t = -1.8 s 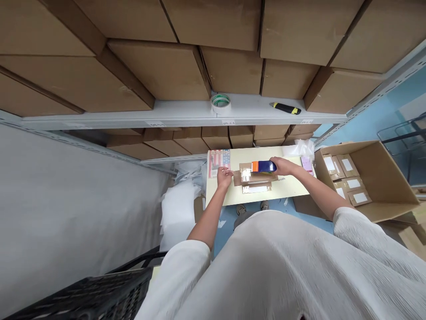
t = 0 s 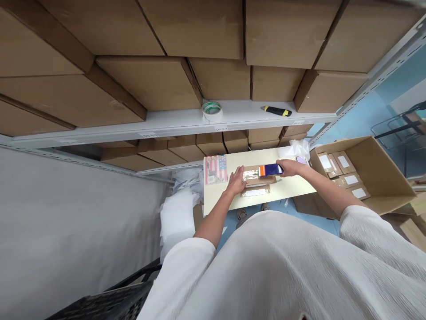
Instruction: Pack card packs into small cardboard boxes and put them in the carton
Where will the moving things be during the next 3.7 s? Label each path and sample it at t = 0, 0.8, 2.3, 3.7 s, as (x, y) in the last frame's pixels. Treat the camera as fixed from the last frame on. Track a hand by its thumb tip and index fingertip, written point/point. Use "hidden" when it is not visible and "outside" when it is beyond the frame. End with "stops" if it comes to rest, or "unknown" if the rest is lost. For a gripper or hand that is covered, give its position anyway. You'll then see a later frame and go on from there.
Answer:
orange and blue tape dispenser: (270, 170) (288, 170) (291, 168) (292, 173)
small cardboard box: (256, 180) (256, 178) (256, 179) (253, 163)
left hand: (247, 182)/(244, 165) (246, 181)/(245, 166) (247, 182)/(246, 166) (241, 170)/(240, 169)
right hand: (282, 176)/(277, 168) (295, 176)/(290, 169) (292, 172)/(294, 170) (266, 167)/(269, 163)

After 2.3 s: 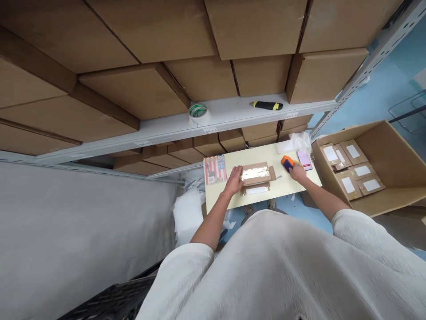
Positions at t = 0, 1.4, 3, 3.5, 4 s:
small cardboard box: (255, 177) (247, 162) (248, 173) stops
left hand: (244, 181)/(242, 165) (237, 170)/(235, 169) (230, 176)/(227, 173) (237, 177)/(237, 174) (237, 190)/(237, 188)
right hand: (291, 168)/(294, 165) (261, 166)/(265, 161) (267, 168)/(270, 162) (260, 170)/(255, 168) (258, 180)/(254, 161)

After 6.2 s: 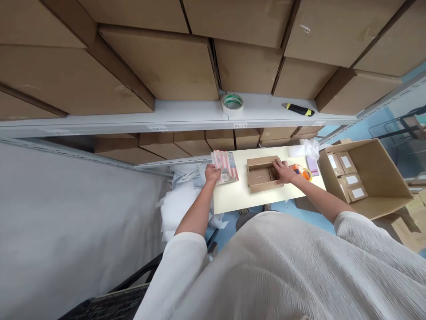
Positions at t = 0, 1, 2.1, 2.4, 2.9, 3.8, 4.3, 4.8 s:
flag-patterned card pack: (226, 167) (269, 166) (269, 176) (269, 176) (269, 176) hidden hidden hidden
left hand: (220, 168)/(215, 166) (254, 168)/(256, 164) (243, 185)/(240, 174) (252, 200)/(253, 181) (251, 183)/(249, 174) (256, 182)/(259, 176) stops
right hand: (275, 184)/(270, 160) (275, 181)/(277, 158) (287, 166)/(283, 157) (281, 168)/(277, 161) (276, 162)/(273, 160) (280, 169)/(281, 167) (296, 176)/(298, 176) (298, 174)/(297, 172)

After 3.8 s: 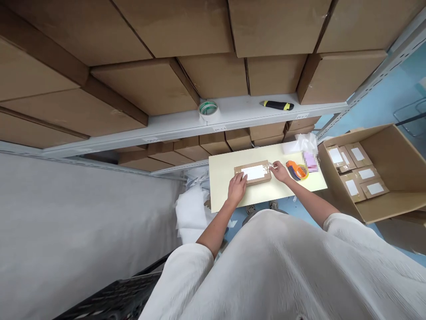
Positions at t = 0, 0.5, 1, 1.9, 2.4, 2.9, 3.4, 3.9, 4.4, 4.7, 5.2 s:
orange and blue tape dispenser: (297, 170) (296, 169) (289, 167) (256, 165) (258, 167) (259, 168) (259, 169) (260, 170) (257, 170) (257, 167) (252, 168)
left hand: (245, 181)/(249, 176) (245, 182)/(248, 176) (245, 182)/(249, 176) (244, 182)/(248, 176) (243, 180)/(246, 175) (245, 171)/(243, 165) (244, 170)/(243, 167) (245, 171)/(240, 167) (235, 173)/(227, 169) (227, 175)/(220, 172) (229, 177)/(223, 174)
right hand: (272, 167)/(273, 165) (291, 174)/(295, 173) (291, 171)/(291, 169) (263, 173)/(262, 165) (266, 175)/(266, 167) (268, 174)/(266, 168) (267, 175)/(267, 168) (269, 176)/(268, 169) (269, 176)/(265, 169) (268, 173)/(264, 167) (263, 173)/(259, 166)

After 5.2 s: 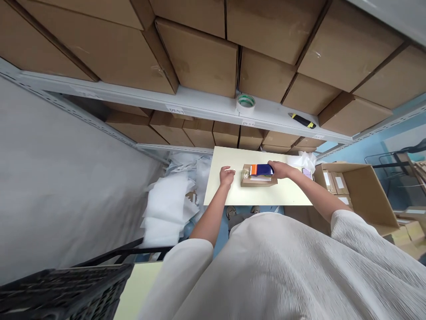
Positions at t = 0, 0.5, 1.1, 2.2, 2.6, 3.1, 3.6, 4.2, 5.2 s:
orange and blue tape dispenser: (262, 170) (262, 170) (263, 171) (292, 177) (281, 176) (282, 177) (287, 155) (271, 113) (271, 111)
left hand: (235, 172)/(230, 168) (240, 175)/(238, 173) (249, 182)/(250, 167) (247, 181)/(247, 165) (247, 181)/(248, 165) (247, 181)/(248, 165) (248, 181)/(249, 165) (248, 182)/(251, 167) (282, 176)/(287, 170)
right hand: (272, 177)/(269, 170) (271, 178)/(269, 170) (272, 180)/(269, 172) (302, 183)/(296, 177) (290, 182)/(284, 174) (283, 185)/(286, 178) (294, 162)/(292, 159) (276, 123)/(276, 109) (298, 176)/(295, 173)

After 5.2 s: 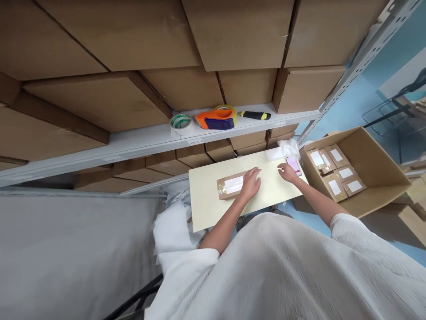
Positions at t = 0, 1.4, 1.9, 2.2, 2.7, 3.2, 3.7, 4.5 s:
white adhesive label: (274, 154) (274, 154) (276, 149) (277, 150) (269, 152) (257, 155) (252, 167) (238, 181)
left hand: (258, 179)/(262, 170) (267, 169)/(269, 164) (276, 153)/(274, 148) (275, 153)/(274, 149) (263, 156)/(260, 151) (261, 156)/(253, 151) (244, 167)/(236, 160) (226, 185)/(222, 179)
right hand: (280, 170)/(277, 168) (273, 155)/(273, 155) (280, 150)/(281, 150) (287, 146)/(285, 145) (296, 146)/(291, 146) (289, 150)/(285, 146) (262, 163)/(261, 164) (247, 179)/(246, 174)

